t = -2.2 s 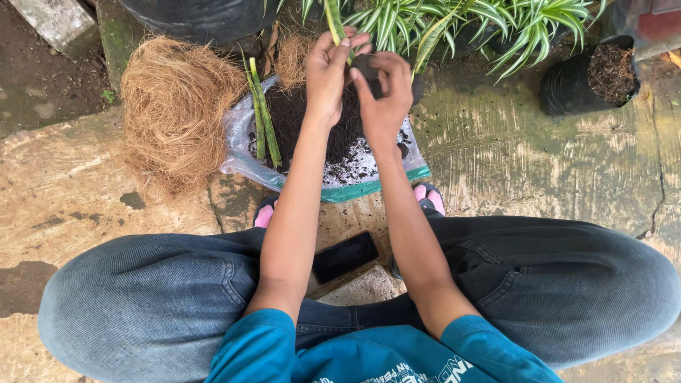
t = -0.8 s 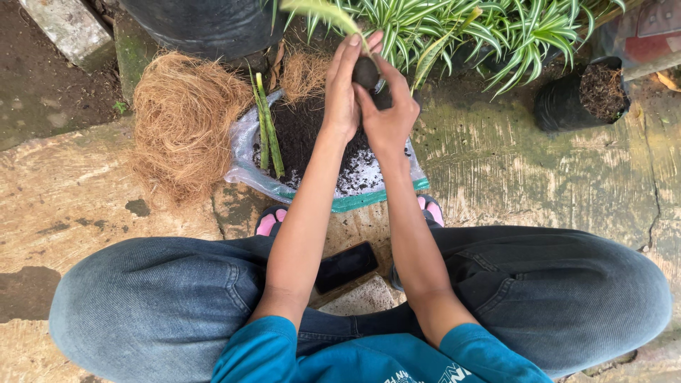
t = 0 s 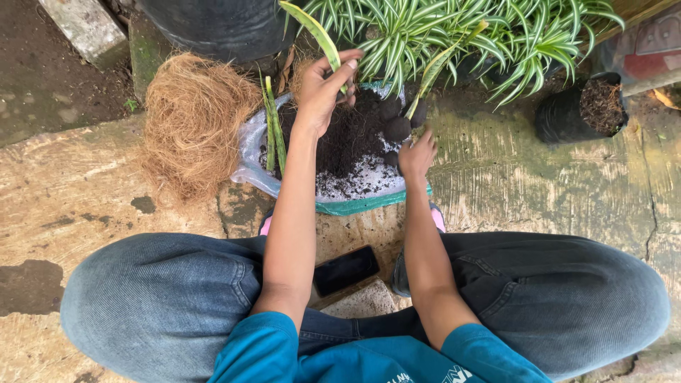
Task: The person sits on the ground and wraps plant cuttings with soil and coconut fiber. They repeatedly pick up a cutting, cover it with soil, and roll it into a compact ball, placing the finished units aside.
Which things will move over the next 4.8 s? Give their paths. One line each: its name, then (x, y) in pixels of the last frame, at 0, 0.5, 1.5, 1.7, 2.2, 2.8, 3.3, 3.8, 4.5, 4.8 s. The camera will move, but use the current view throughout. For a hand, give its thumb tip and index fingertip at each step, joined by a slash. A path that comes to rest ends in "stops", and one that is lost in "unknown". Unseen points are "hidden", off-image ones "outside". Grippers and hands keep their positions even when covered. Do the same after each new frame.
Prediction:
snake plant cutting with soil ball: (336, 66) (330, 68) (363, 65) (361, 65) (341, 72) (315, 69) (328, 69) (354, 84) (368, 89) (377, 87)
small dark soil lump: (390, 159) (390, 159) hidden hidden hidden (396, 152) (356, 87) (369, 115) hidden hidden
left hand: (356, 65)/(362, 55) (347, 67)/(351, 42) (365, 62)/(375, 43) (372, 60)/(379, 51) (355, 64)/(359, 73) (326, 55)/(328, 59) (334, 54)/(339, 57) (361, 71)/(364, 72) (376, 75)/(380, 83) (392, 75)/(396, 80)
right hand: (411, 140)/(429, 122) (395, 178)/(405, 159) (380, 86)/(387, 68) (375, 88)/(384, 69) (418, 87)/(404, 78) (388, 153)/(406, 143) (348, 99)/(365, 84) (393, 81)/(396, 59) (398, 81)/(385, 63) (406, 71)/(389, 62)

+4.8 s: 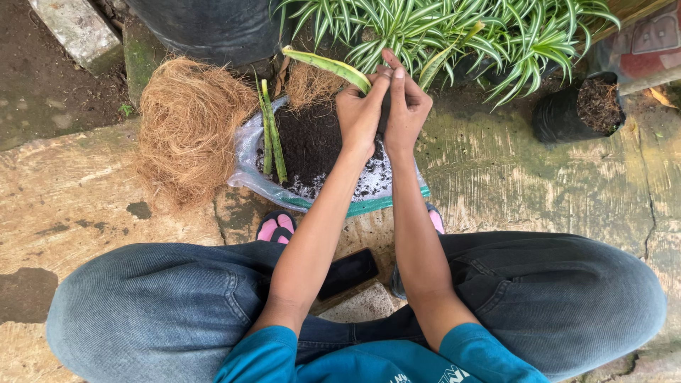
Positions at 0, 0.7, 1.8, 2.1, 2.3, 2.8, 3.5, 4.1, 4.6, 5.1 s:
snake plant cutting with soil ball: (370, 88) (372, 93) (367, 92) (364, 96) (363, 98) (380, 94) (374, 100) (374, 96) (365, 103) (370, 103)
left hand: (386, 76)/(389, 81) (389, 82)/(381, 65) (379, 90)/(353, 50) (379, 79)/(327, 51) (378, 78)/(360, 66) (356, 89)/(372, 81) (360, 73)/(384, 84) (367, 74)/(382, 66) (349, 64)/(369, 77) (359, 74)/(385, 73)
right hand: (398, 71)/(382, 62) (406, 77)/(383, 78) (387, 87)/(366, 83) (383, 87)/(368, 94) (379, 94)/(364, 97) (401, 88)/(389, 94) (402, 87)/(380, 83) (400, 82)/(378, 87) (393, 93)/(369, 101) (398, 92)/(373, 92)

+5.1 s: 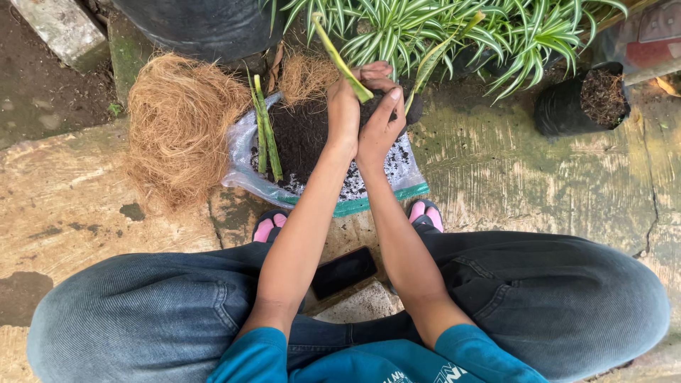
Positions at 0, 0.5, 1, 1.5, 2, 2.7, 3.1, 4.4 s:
snake plant cutting with soil ball: (368, 100) (361, 100) (359, 96) (365, 97) (353, 95) (366, 108) (364, 104) (373, 97)
left hand: (356, 70)/(383, 68) (356, 74)/(368, 82) (348, 80)/(355, 85) (368, 77)/(376, 86) (348, 84)/(361, 92) (312, 79)/(346, 93) (315, 75)/(335, 77) (356, 63)/(345, 63)
right hand: (396, 89)/(371, 89) (386, 88)/(368, 78) (362, 83)/(360, 78) (376, 74)/(374, 71) (350, 80)/(352, 71) (352, 94)/(343, 98) (346, 94)/(347, 99) (359, 86)/(348, 84)

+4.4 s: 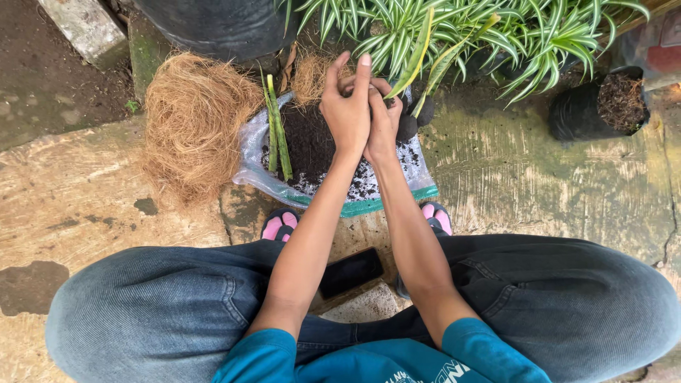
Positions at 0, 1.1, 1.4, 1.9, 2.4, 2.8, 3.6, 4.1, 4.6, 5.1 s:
snake plant cutting with soil ball: (383, 99) (368, 93) (380, 102) (375, 107) (365, 104) (365, 61) (364, 95) (342, 94) (380, 101) (375, 107)
left hand: (367, 66)/(355, 65) (346, 67)/(365, 71) (359, 78)/(372, 81) (333, 70)/(339, 54) (326, 87)/(322, 86) (330, 46)/(346, 44) (319, 77)/(348, 82) (317, 70)/(338, 74) (350, 78)/(334, 46) (301, 72)/(342, 56)
right hand: (369, 88)/(359, 86) (351, 93)/(369, 62) (358, 80)/(365, 53) (352, 88)/(348, 93) (344, 93)/(342, 107) (340, 56)/(340, 64) (348, 78)/(349, 85) (317, 105)/(349, 51) (377, 69)/(361, 63) (349, 85)/(345, 84)

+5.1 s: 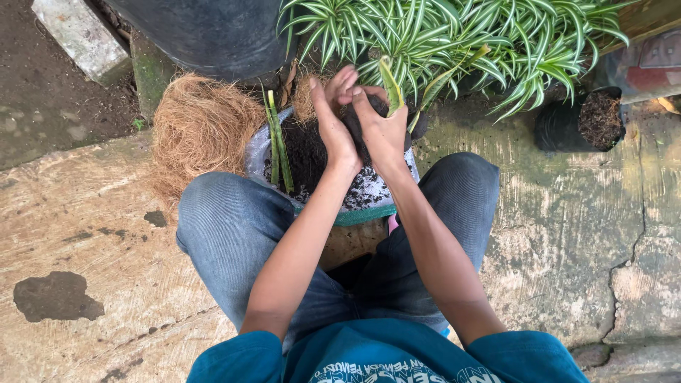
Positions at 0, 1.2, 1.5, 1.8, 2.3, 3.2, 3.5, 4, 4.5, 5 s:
snake plant cutting with soil ball: (381, 114) (371, 119) (370, 123) (373, 117) (358, 125) (372, 111) (368, 109) (372, 106) (380, 109) (390, 108)
left hand: (315, 82)/(349, 68) (341, 97)/(351, 109) (342, 100)/(349, 117) (348, 94)/(353, 113) (339, 103)/(345, 111) (346, 78)/(351, 61) (332, 89)/(348, 78) (359, 101)/(359, 80) (355, 112)/(357, 71) (389, 137)/(378, 73)
right hand: (357, 94)/(353, 93) (375, 91)/(352, 107) (373, 95)/(352, 112) (373, 92)/(358, 102) (352, 102)/(346, 112) (367, 78)/(355, 85) (347, 85)/(356, 75) (376, 79)/(359, 70) (373, 86)/(365, 88) (390, 78)/(378, 77)

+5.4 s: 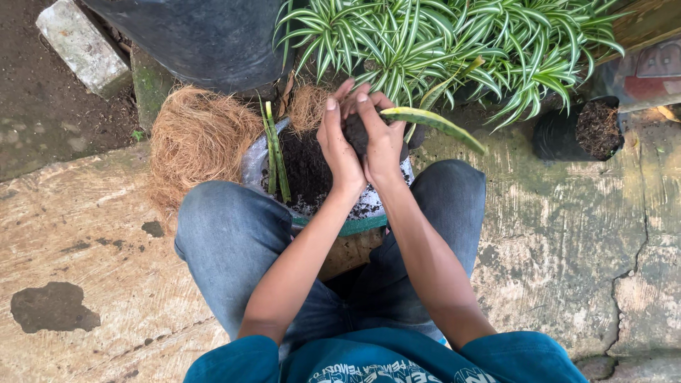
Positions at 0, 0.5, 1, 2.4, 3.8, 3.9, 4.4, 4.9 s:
snake plant cutting with soil ball: (367, 124) (361, 132) (356, 137) (343, 154) (355, 132) (352, 136) (354, 156) (350, 147)
left hand: (327, 102)/(349, 80) (327, 100)/(364, 98) (332, 113)/(352, 111) (328, 129)/(346, 130) (302, 121)/(317, 90) (297, 112)/(330, 91) (323, 104)/(346, 120) (305, 112)/(346, 111)
right hand: (362, 99)/(359, 112) (345, 118)/(343, 124) (341, 122)/(342, 127) (329, 135)/(332, 140) (362, 104)/(347, 109) (354, 110)/(341, 113) (346, 130)/(334, 138) (330, 128)/(328, 130)

